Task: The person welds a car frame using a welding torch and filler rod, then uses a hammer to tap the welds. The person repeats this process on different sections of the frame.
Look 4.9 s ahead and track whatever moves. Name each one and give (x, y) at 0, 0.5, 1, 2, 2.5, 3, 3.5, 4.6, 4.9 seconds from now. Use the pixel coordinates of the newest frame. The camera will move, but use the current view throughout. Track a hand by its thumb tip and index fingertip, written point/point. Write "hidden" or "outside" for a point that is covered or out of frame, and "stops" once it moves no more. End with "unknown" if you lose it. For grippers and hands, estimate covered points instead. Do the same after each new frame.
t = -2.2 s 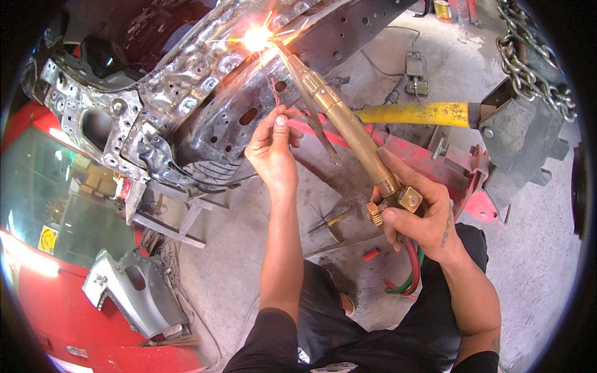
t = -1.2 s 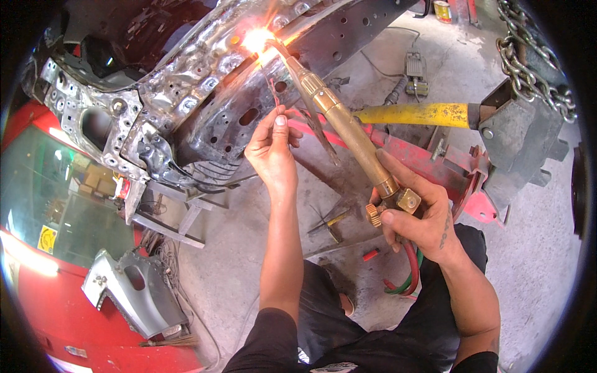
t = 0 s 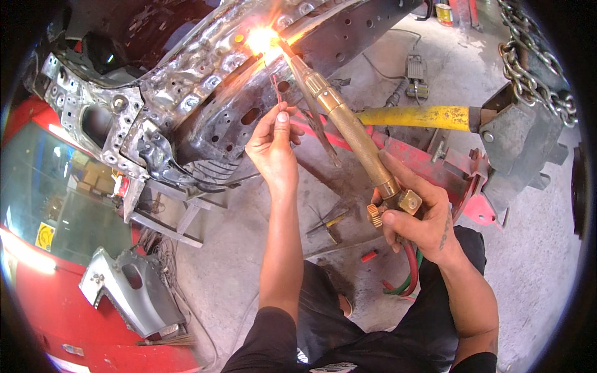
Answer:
brass welding torch with hoses: (354, 134) (355, 135) (354, 135) (354, 135) (354, 136) (443, 135) (473, 155) (469, 118) (477, 107)
thin filler rod: (271, 79) (271, 79) (271, 78) (274, 77) (274, 79) (398, 217) (375, 245) hidden hidden
small yellow-handled hammer: (332, 223) (332, 223) (332, 223) (332, 223) (332, 223) (332, 223) (332, 223) (344, 217) (291, 139)
right hand: (387, 217)/(381, 158) (387, 217)/(382, 157) (386, 217)/(381, 157) (385, 217)/(382, 157) (383, 218)/(380, 159) (446, 213)/(459, 148) (477, 203)/(483, 149) (477, 192)/(484, 145) (478, 192)/(486, 144)

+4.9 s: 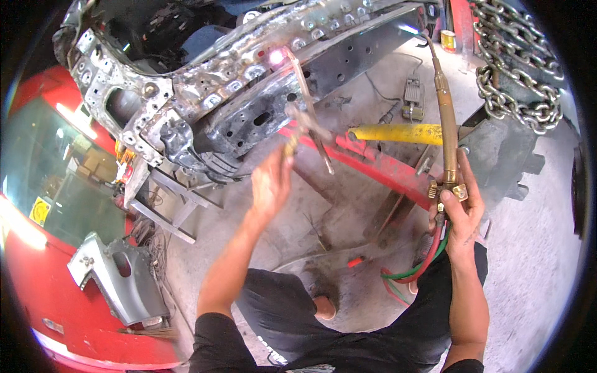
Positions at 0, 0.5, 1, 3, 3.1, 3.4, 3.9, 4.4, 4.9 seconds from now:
brass welding torch with hoses: (448, 121) (450, 119) (447, 120) (451, 130) (451, 129) (452, 115) (439, 123) (431, 127) (425, 133)
small yellow-handled hammer: (295, 138) (274, 81) (267, 88) hidden hidden hidden hidden hidden hidden
left hand: (290, 157)/(283, 147) (263, 100)/(254, 100) (256, 105)/(249, 103) (352, 239)/(355, 234) (356, 236)/(360, 232) (382, 221)/(386, 217) (397, 221)/(403, 211) (390, 208)/(401, 200) (402, 206)/(413, 207)
right hand: (446, 189)/(457, 153) (446, 191)/(456, 152) (447, 191)/(457, 150) (435, 214)/(450, 169) (436, 214)/(451, 169) (442, 204)/(460, 159) (425, 203)/(446, 161) (414, 204)/(436, 162) (415, 213)/(436, 170)

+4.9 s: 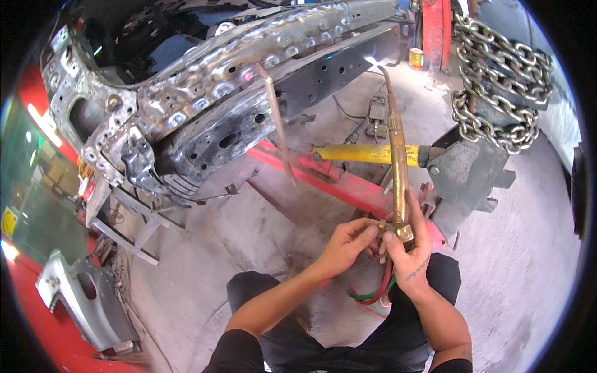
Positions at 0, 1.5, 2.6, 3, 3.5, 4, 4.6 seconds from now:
brass welding torch with hoses: (398, 159) (371, 230) (369, 195) (365, 191) (360, 191) stops
long-reach locking C-clamp: (280, 131) (280, 131) (280, 131) (280, 131) (280, 131) (283, 139) (287, 140)
left hand: (373, 229)/(383, 228) (359, 269)/(360, 261) (323, 257)/(317, 237) (323, 251)/(314, 231) (307, 220)/(298, 213) (300, 169)/(292, 165) (303, 169)/(292, 165)
right hand: (388, 236)/(407, 193) (368, 260)/(379, 240) (349, 216)/(359, 199) (346, 208)/(354, 196) (329, 210)/(335, 193) (298, 180)/(296, 175) (299, 188)/(304, 186)

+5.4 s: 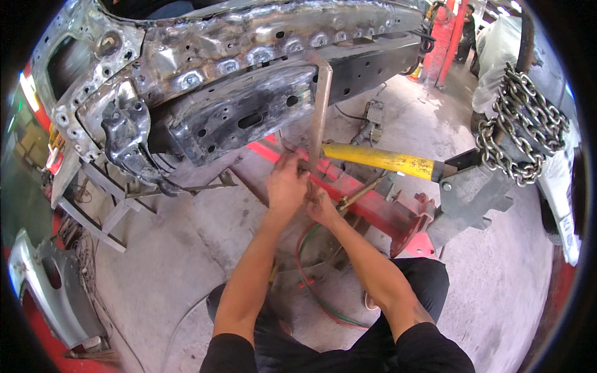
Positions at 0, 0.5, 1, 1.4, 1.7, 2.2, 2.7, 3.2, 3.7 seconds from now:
long-reach locking C-clamp: (316, 140) (325, 143) (333, 169) (352, 186) (369, 168) (384, 123) (373, 107) (371, 98) (376, 103)
left hand: (310, 175)/(297, 155) (330, 165)/(325, 147) (332, 189)/(328, 174) (348, 202)/(347, 190) (363, 182)/(365, 171) (381, 135)/(380, 124) (373, 119)/(372, 109) (370, 105)/(366, 95) (377, 108)/(370, 98)
right hand: (305, 200)/(300, 178) (322, 208)/(314, 186) (328, 227)/(320, 207) (331, 246)/(321, 231) (346, 225)/(338, 207) (367, 176)/(356, 163) (356, 164)/(345, 141) (357, 159)/(348, 139) (350, 161)/(344, 138)

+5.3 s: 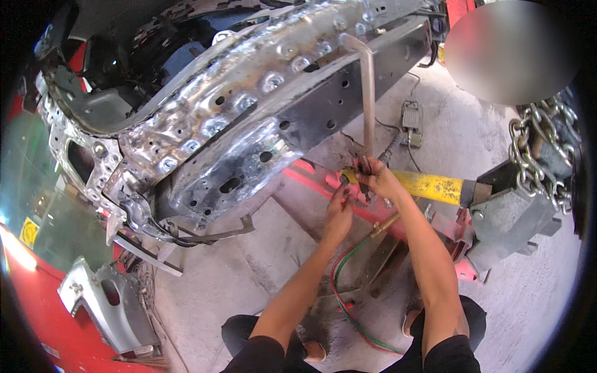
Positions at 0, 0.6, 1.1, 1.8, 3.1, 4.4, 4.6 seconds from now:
long-reach locking C-clamp: (368, 135) (369, 135) (373, 133) (381, 124) (357, 124) (364, 127) (374, 126)
left hand: (350, 196)/(344, 185) (360, 180)/(356, 161) (369, 197)/(357, 175) (379, 195)/(377, 180) (378, 192)/(378, 187) (380, 203)/(368, 188) (367, 242)/(360, 225)
right hand: (356, 173)/(356, 164) (358, 173)/(357, 166) (365, 175)/(366, 169) (372, 176)/(371, 166) (366, 171)/(363, 148) (364, 170)/(367, 159) (369, 171)/(373, 161)

